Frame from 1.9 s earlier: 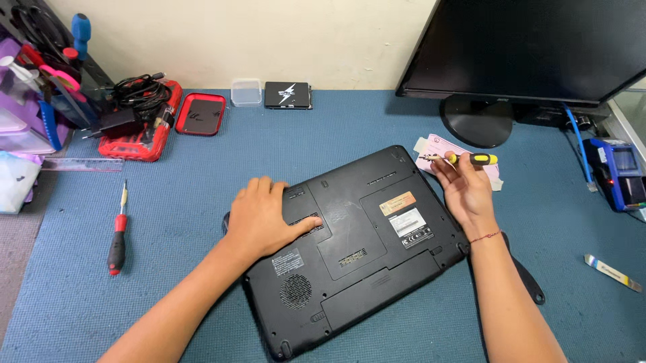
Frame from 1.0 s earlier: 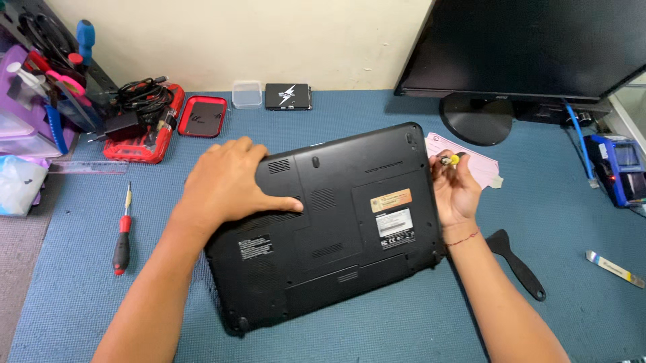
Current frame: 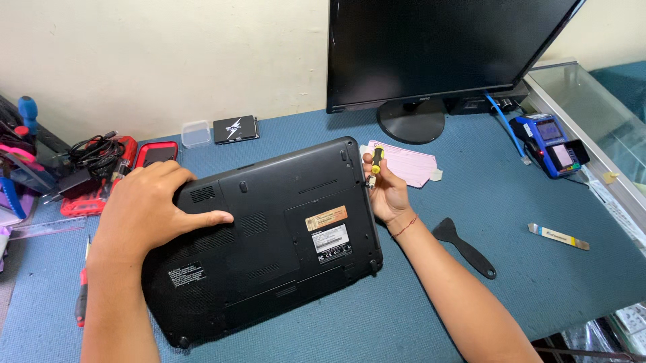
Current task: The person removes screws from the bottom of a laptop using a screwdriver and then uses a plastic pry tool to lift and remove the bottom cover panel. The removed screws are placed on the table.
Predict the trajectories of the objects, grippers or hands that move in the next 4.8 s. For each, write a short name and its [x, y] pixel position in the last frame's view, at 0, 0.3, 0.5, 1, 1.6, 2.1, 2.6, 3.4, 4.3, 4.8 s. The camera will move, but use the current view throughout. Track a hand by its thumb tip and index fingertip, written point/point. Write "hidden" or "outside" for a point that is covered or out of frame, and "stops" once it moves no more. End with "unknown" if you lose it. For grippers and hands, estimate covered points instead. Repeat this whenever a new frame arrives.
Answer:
yellow and black screwdriver: [376, 167] [376, 168] [377, 167] [374, 170] [373, 169] [373, 166] [368, 170] [349, 128] [338, 139] [345, 138]
bunch of small black screws: [370, 183] [373, 184] [374, 185] [373, 188] [366, 186] [366, 178] [358, 185] [332, 154] [337, 163] [341, 163]
left hand: [229, 220]/[194, 188] [229, 220]/[193, 189] [230, 220]/[194, 190] [230, 218]/[196, 187] [232, 205]/[204, 186] [204, 175]/[198, 195] [219, 188]/[208, 202] [314, 180]/[307, 156] [331, 186]/[322, 168] [355, 117]/[363, 109]
right hand: [383, 161]/[370, 159] [384, 162]/[369, 159] [384, 162]/[369, 159] [382, 163]/[365, 161] [377, 163]/[364, 160] [378, 157]/[367, 157] [375, 162]/[364, 158] [340, 131]/[355, 113] [335, 146]/[339, 123] [336, 154]/[345, 142]

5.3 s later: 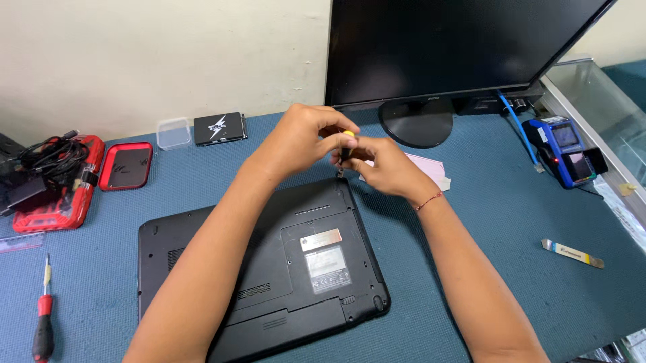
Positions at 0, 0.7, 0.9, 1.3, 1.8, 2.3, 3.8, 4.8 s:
left hand: [354, 144]/[357, 134] [365, 142]/[337, 131] [358, 131]/[359, 115] [355, 143]/[364, 128] [370, 156]/[341, 138] [346, 135]/[363, 127] [366, 145]/[341, 137] [354, 138]/[360, 125]
right hand: [341, 162]/[335, 155] [338, 161]/[346, 145] [343, 158]/[343, 150] [353, 160]/[346, 156] [334, 168]/[337, 140] [351, 151]/[342, 127] [330, 177]/[335, 148] [335, 171]/[335, 136]

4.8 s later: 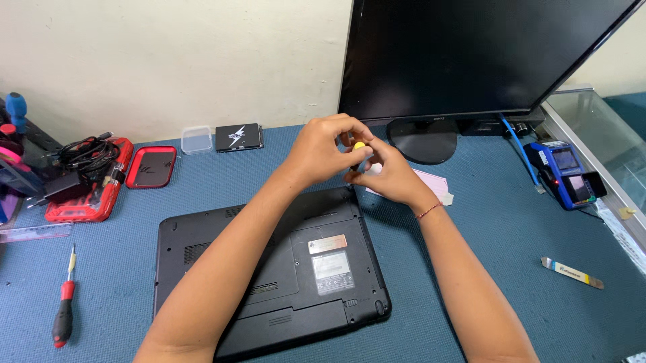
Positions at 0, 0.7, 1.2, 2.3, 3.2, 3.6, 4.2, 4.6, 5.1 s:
yellow and black screwdriver: [356, 161] [359, 158] [355, 160] [386, 129] [387, 131] [365, 156] [355, 161] [350, 163] [351, 163]
bunch of small black screws: hidden [351, 179] hidden [361, 155] [352, 135] [342, 146] [331, 157] [306, 148] [306, 148]
left hand: [363, 150]/[370, 138] [359, 140]/[366, 125] [361, 149]/[368, 140] [348, 164]/[350, 152] [357, 141]/[357, 128] [340, 154]/[344, 152] [328, 149]/[332, 146] [306, 137]/[308, 134] [300, 153]/[306, 139]
right hand: [344, 179]/[347, 148] [356, 165]/[348, 146] [345, 179]/[344, 134] [385, 136]/[393, 103] [386, 126]/[406, 119] [357, 152]/[363, 149] [349, 161]/[356, 152] stops

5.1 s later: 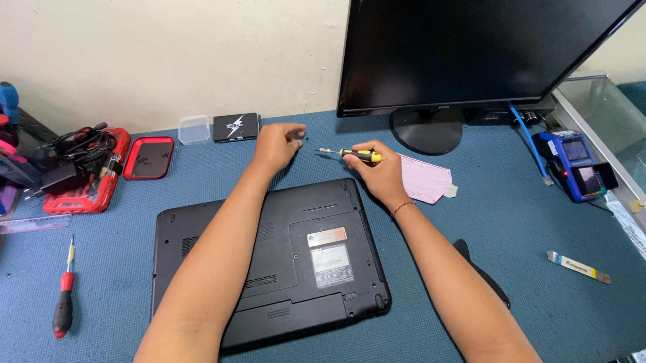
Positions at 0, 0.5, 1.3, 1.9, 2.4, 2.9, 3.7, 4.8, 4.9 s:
yellow and black screwdriver: [349, 153] [350, 154] [349, 152] [353, 150] [355, 150] [380, 172] [408, 193] [359, 188] [360, 189]
left hand: [298, 143]/[304, 128] [294, 135]/[303, 118] [314, 146]/[323, 138] [304, 127]/[302, 129] [316, 145]/[318, 123] [353, 200]/[350, 191] [332, 188]/[333, 176] [311, 179]/[312, 170] [305, 174]/[307, 166]
right hand: [347, 156]/[355, 145] [346, 156]/[354, 147] [346, 155]/[355, 146] [350, 152]/[357, 143] [352, 150]/[361, 143] [378, 178]/[382, 160] [401, 196]/[412, 182] [349, 194]/[362, 185] [350, 196]/[362, 187]

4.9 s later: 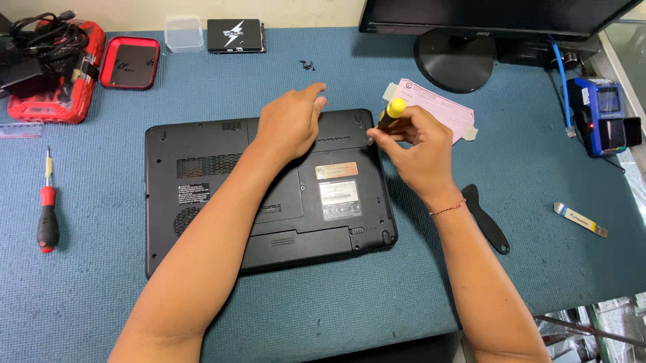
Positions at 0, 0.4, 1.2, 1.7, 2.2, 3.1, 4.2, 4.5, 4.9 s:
yellow and black screwdriver: [385, 121] [442, 121] [330, 110] [357, 69] [398, 62] [375, 79] [381, 82] [385, 83] [391, 83]
left hand: [320, 100]/[322, 91] [289, 84]/[293, 82] [256, 68]/[260, 90] [261, 72]/[261, 85] [251, 62]/[254, 81] [244, 57]/[249, 82] stops
right hand: [372, 128]/[387, 119] [425, 121]/[438, 112] [316, 116]/[326, 100] [354, 64]/[356, 61] [390, 56]/[397, 49] [362, 88]/[369, 72] [365, 93]/[370, 78] [372, 94]/[373, 78] [380, 93]/[378, 76]

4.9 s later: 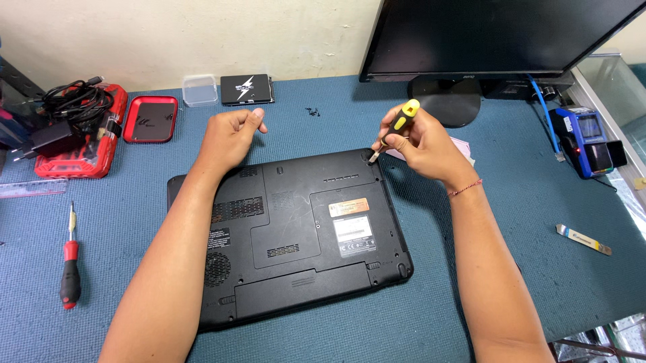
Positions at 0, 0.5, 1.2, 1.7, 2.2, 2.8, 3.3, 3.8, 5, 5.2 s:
yellow and black screwdriver: [395, 128] [378, 138] [396, 132] [393, 133] [389, 132] [390, 134] [390, 128] [389, 132] [389, 136] [390, 138]
left hand: [259, 112]/[263, 134] [267, 122]/[267, 138] [400, 117]/[420, 111] [416, 128]/[399, 119] [389, 126]/[412, 98] [410, 131]/[398, 115] [394, 121]/[416, 89] [404, 123]/[399, 118] [399, 129]/[398, 121] [410, 134]/[388, 126]
right hand: [386, 137]/[383, 122] [370, 154]/[371, 138] [383, 146]/[377, 139] [377, 152]/[387, 134] [380, 144]/[373, 127] [373, 157]/[378, 123] [381, 147]/[378, 116] [374, 160]/[373, 132] [371, 156]/[370, 113] [374, 157]/[372, 120]

